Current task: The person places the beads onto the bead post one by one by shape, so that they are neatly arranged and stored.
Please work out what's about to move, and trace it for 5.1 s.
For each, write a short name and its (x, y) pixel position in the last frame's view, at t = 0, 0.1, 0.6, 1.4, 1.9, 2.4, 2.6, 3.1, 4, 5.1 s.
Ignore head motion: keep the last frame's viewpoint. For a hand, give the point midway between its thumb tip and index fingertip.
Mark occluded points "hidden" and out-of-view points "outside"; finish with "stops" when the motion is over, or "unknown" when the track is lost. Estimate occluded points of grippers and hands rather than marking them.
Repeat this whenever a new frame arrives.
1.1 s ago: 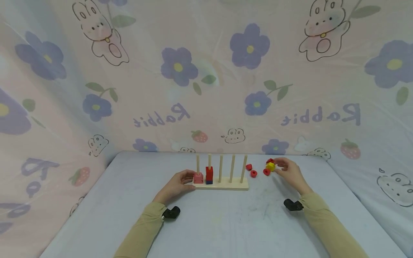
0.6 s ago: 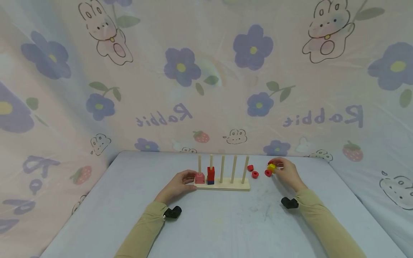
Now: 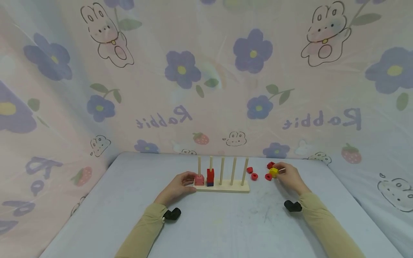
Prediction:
yellow polygonal bead: (274, 172) (275, 170) (264, 152) (225, 152) (223, 159) (222, 175) (221, 179) stops
right hand: (278, 172) (279, 169) (267, 152) (229, 154) (227, 159) (226, 175) (226, 179) (228, 180) (271, 165) (275, 164)

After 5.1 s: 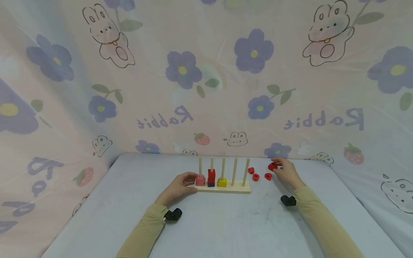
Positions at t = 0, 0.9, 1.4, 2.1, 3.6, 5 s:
red polygonal bead: (273, 166) (273, 156) (253, 144) (227, 153) (223, 176) (223, 176)
right hand: (276, 165) (276, 156) (256, 143) (230, 153) (230, 173) (293, 168)

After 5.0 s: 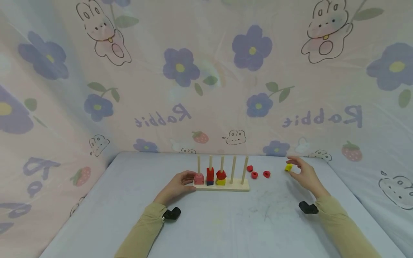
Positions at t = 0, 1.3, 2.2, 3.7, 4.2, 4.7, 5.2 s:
yellow polygonal bead: (288, 168) (292, 172) (262, 145) (221, 167) stops
right hand: (292, 166) (293, 173) (266, 145) (226, 164) (234, 172) (259, 173) (271, 171)

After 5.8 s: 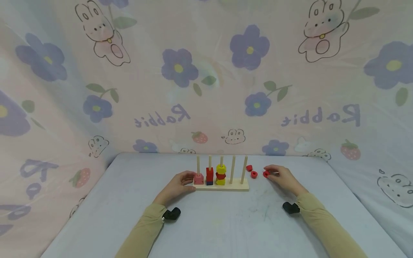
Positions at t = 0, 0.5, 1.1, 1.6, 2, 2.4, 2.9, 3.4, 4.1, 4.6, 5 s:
small red bead: (266, 173) (266, 175) (264, 175) (265, 175) (267, 176) (266, 178) (264, 172) (261, 152) (242, 154) (239, 154) (235, 155)
right hand: (269, 173) (269, 175) (267, 177) (267, 177) (267, 179) (267, 180) (265, 174) (261, 154) (243, 156) (240, 156) (236, 157)

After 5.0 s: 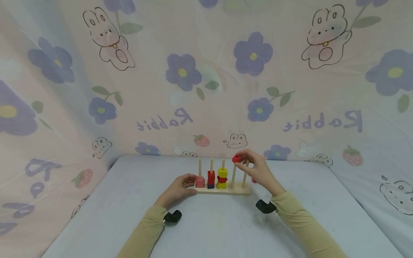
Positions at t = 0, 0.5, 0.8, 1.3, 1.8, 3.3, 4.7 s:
small red bead: (237, 159) (235, 170) (233, 181) (232, 186) stops
small red bead: (254, 181) (254, 181) (254, 181) (254, 181) (254, 181) (255, 180) (250, 154)
right hand: (238, 161) (237, 171) (236, 182) (236, 186) (251, 177) (257, 181) (252, 156)

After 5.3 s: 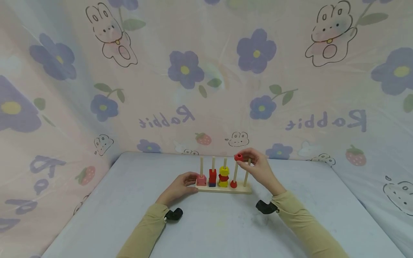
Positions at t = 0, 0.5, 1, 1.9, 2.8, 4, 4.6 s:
small red bead: (239, 157) (236, 168) (234, 181) stops
small red bead: (252, 171) (252, 171) (252, 171) (252, 171) (252, 171) (256, 169) (255, 152)
right hand: (240, 159) (238, 169) (237, 181) (253, 174) (256, 170) (257, 171) (256, 153)

